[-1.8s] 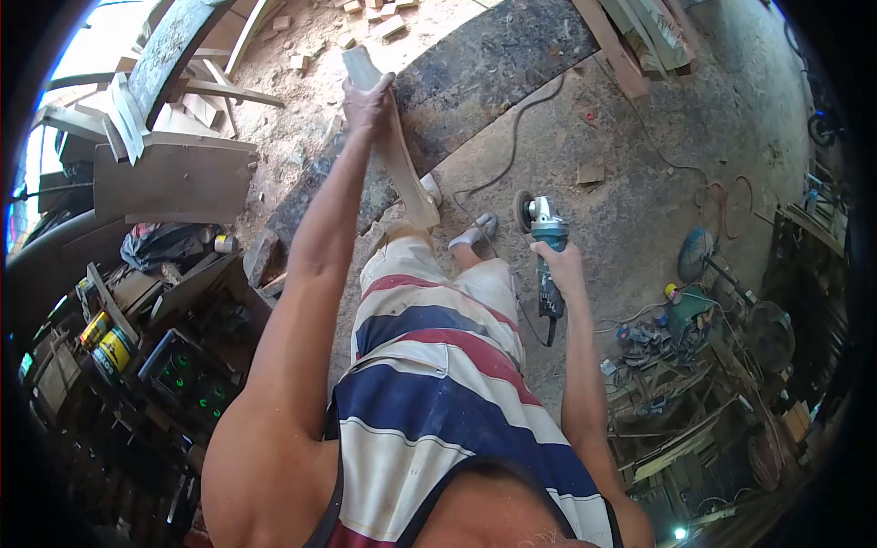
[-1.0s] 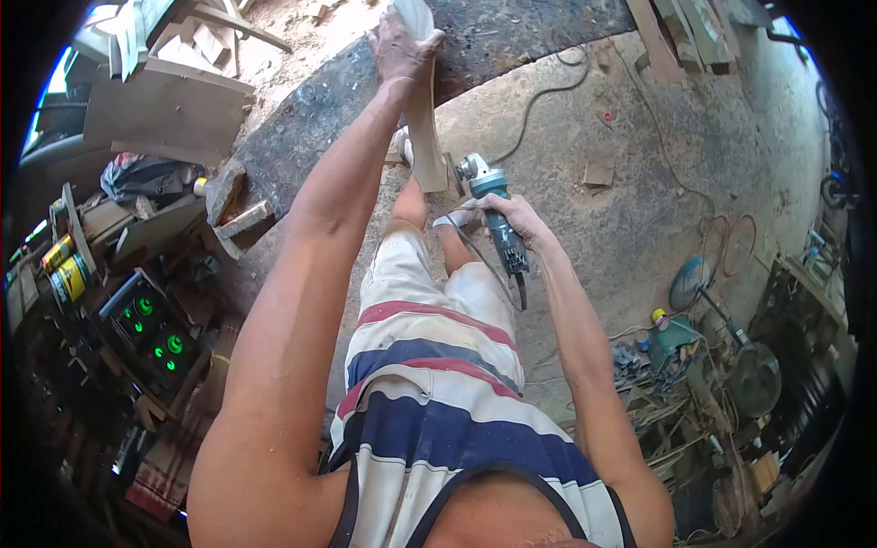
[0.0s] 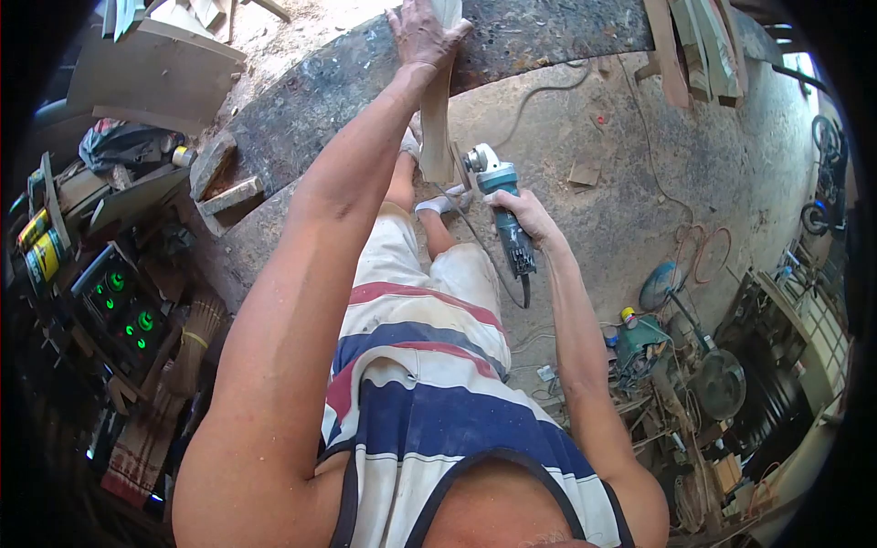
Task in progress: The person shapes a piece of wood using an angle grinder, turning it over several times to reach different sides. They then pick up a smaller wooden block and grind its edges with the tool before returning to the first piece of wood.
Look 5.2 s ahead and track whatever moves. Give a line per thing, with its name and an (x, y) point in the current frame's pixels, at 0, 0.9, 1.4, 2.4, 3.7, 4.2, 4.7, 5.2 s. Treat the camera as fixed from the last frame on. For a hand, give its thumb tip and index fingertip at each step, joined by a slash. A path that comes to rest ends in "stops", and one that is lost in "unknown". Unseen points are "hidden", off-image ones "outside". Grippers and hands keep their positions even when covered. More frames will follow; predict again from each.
teal angle grinder: (502, 196) (502, 203) (497, 198) (494, 188) (502, 188) (501, 186) (496, 187) (503, 168)
right hand: (491, 199)/(495, 211) (488, 198)/(491, 211) (487, 198)/(487, 210) (483, 185)/(484, 197) (487, 186)/(488, 200) (485, 185)/(485, 198) (487, 180)/(482, 192) (495, 161)/(486, 172)

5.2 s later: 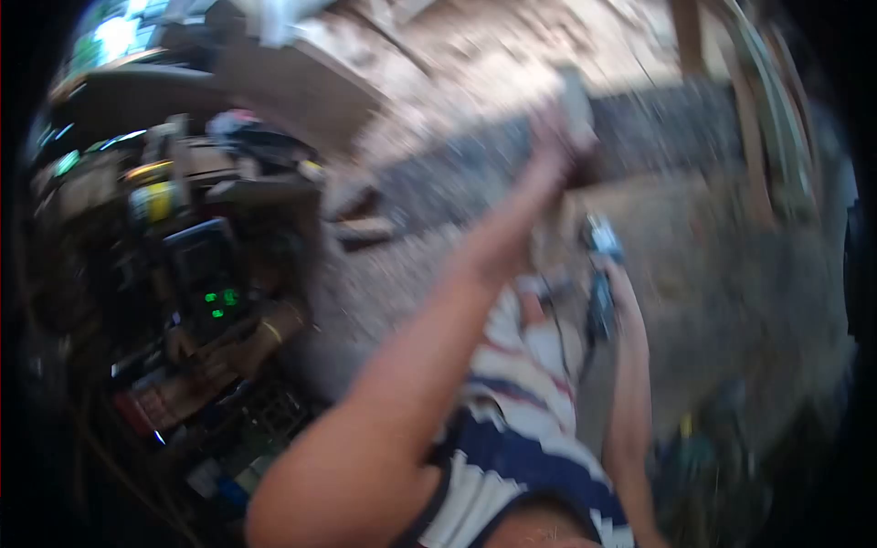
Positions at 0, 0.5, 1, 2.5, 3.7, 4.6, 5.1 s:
teal angle grinder: (603, 267) (593, 282) (596, 299) (592, 283) (589, 278) (591, 280) (592, 285)
right hand: (597, 260)/(589, 267) (583, 277)/(577, 288) (587, 292)/(585, 303) (582, 280)/(583, 292) (577, 272)/(574, 284) (581, 272)/(577, 287) (583, 282)/(581, 293)

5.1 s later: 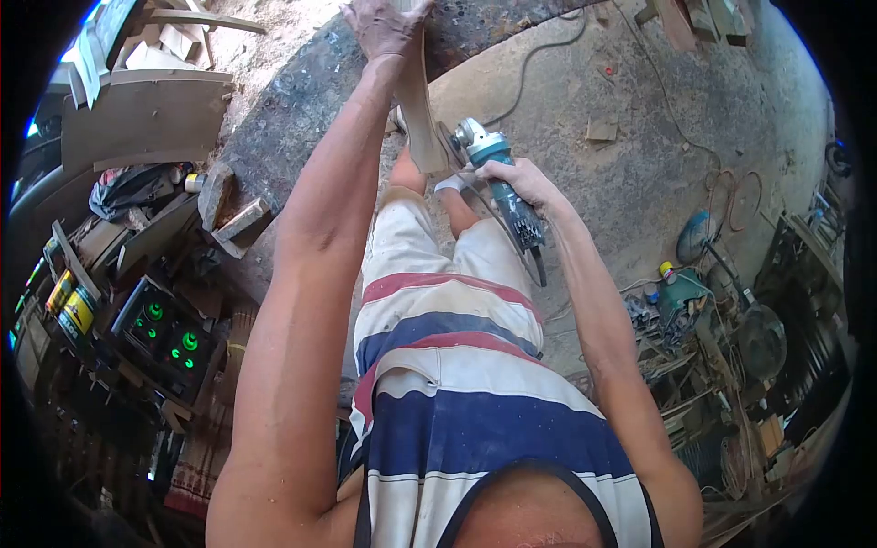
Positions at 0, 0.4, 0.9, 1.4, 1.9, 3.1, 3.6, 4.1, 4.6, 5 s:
curved wooden piece: (412, 82) (412, 81) (414, 84) (413, 81) (412, 82) (413, 79) (409, 64) (440, 66) (369, 36) (365, 16)
teal angle grinder: (496, 171) (495, 170) (493, 165) (488, 158) (498, 184) (498, 185) (533, 182) (600, 142) (596, 68) (597, 34)
left hand: outside outside (425, 1)/outside outside outside outside (428, 6)/outside (395, 170)/(402, 124) (250, 103)/(294, 93) (274, 101)/(273, 84)
right hand: (483, 172)/(488, 184) (481, 167)/(487, 184) (480, 165)/(486, 181) (476, 157)/(474, 171) (483, 185)/(491, 195) (486, 182)/(487, 197) (517, 175)/(522, 189) (579, 136)/(585, 142) (572, 71)/(584, 65) (583, 47)/(588, 34)

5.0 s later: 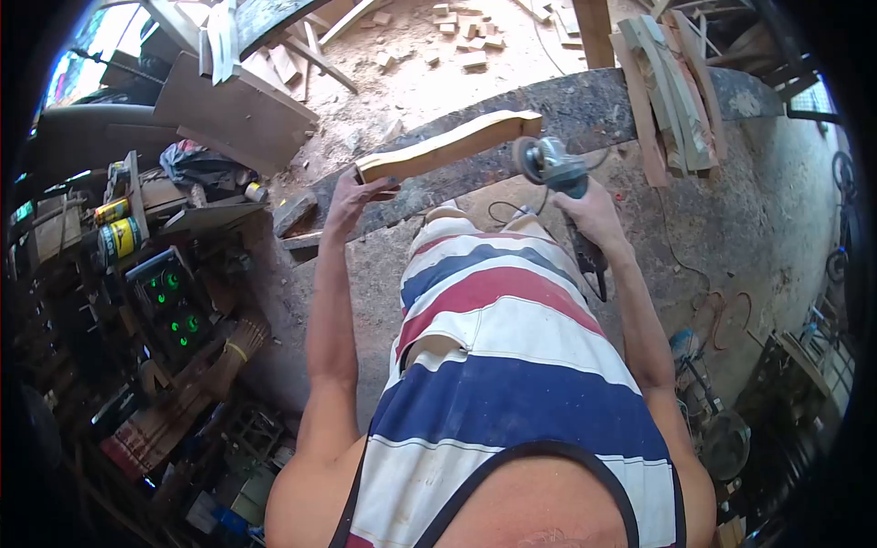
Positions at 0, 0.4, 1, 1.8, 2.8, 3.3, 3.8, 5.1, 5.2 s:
curved wooden piece: (449, 145) (463, 150) (451, 151) (456, 156) (457, 153) (458, 150) (452, 149) (469, 153) (469, 156)
teal angle grinder: (569, 185) (480, 171) (495, 173) (501, 171) (490, 172) (545, 154) (466, 164) (500, 157) (511, 152)
left hand: (388, 177)/(385, 164) (405, 188)/(401, 167) (401, 190)/(397, 162) (401, 193)/(401, 167) (399, 189)/(398, 162) (397, 191)/(397, 164) (398, 190)/(396, 162) (409, 192)/(408, 162) (411, 197)/(410, 166)
right hand: (556, 194)/(566, 183) (469, 198)/(485, 172) (480, 199)/(504, 178) (489, 198)/(517, 179) (478, 202)/(507, 182) (530, 177)/(559, 166) (454, 194)/(471, 161) (494, 186)/(521, 164) (505, 182)/(530, 161)

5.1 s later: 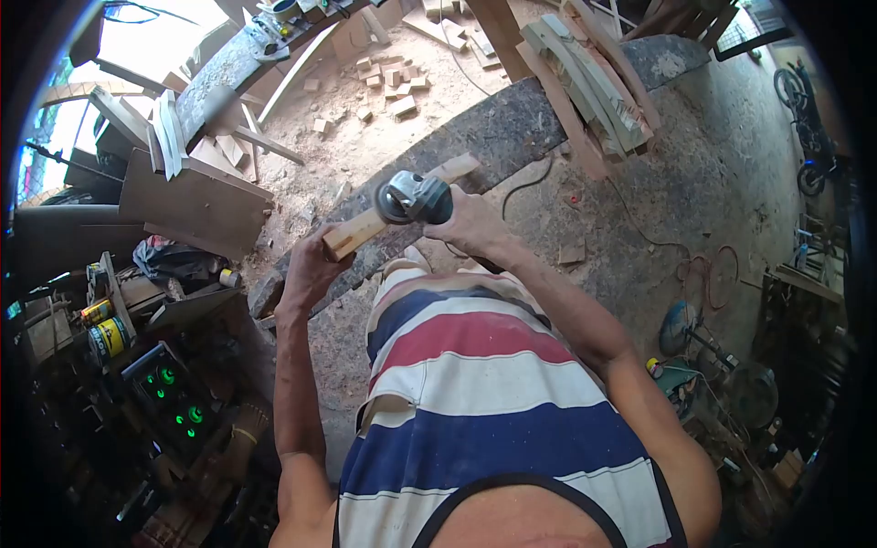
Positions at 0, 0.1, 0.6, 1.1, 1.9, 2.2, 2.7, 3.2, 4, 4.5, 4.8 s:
curved wooden piece: (400, 204) (400, 207) (403, 204) (388, 199) (395, 198) (405, 201) (388, 205) (398, 203) (387, 205) (377, 194) (352, 205)
teal angle grinder: (429, 200) (438, 192) (485, 164) (416, 208) (451, 194) (405, 220) (445, 195) (427, 216) (554, 215) (539, 222) (512, 200)
left hand: (353, 255)/(346, 227) (356, 259)/(349, 230) (357, 266)/(349, 239) (341, 247)/(336, 221) (348, 246)/(341, 221) (346, 252)/(335, 235) (346, 245)/(333, 220) (351, 251)/(345, 224) (337, 246)/(344, 243) (298, 215)/(315, 216) (282, 176)/(277, 188)
right hand: (429, 229)/(451, 201) (439, 223)/(460, 195) (479, 193)/(504, 173) (413, 238)/(437, 211) (446, 220)/(466, 200) (412, 255)/(423, 219) (446, 229)/(468, 197) (424, 249)/(440, 220) (540, 223)/(551, 220) (525, 232)/(537, 229) (501, 218)/(507, 215)

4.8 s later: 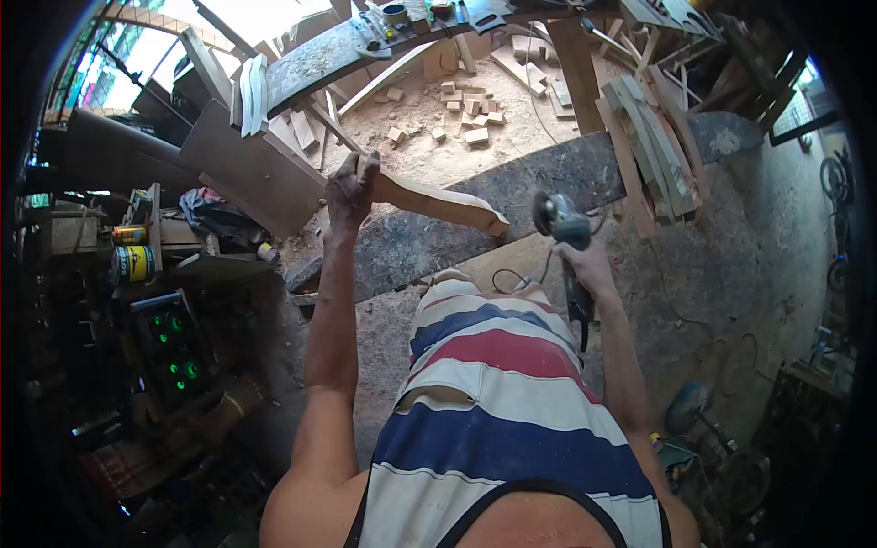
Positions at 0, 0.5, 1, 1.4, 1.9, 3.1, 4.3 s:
curved wooden piece: (432, 201) (435, 204) (424, 209) (434, 208) (426, 211) (428, 216) (419, 226)
teal angle grinder: (571, 236) (497, 215) (486, 217) (498, 225) (482, 219) (493, 221) (583, 240)
left hand: (377, 155)/(363, 167) (398, 169)/(383, 170) (386, 184)/(370, 193) (394, 182)/(377, 190) (394, 187)/(376, 199) (380, 195)/(371, 202) (338, 209)/(349, 229)
right hand: (559, 249)/(564, 249) (486, 229)/(491, 235) (477, 238)/(489, 237) (491, 246)/(500, 239) (475, 245)/(480, 227) (487, 245)/(498, 227) (574, 247)/(582, 252)

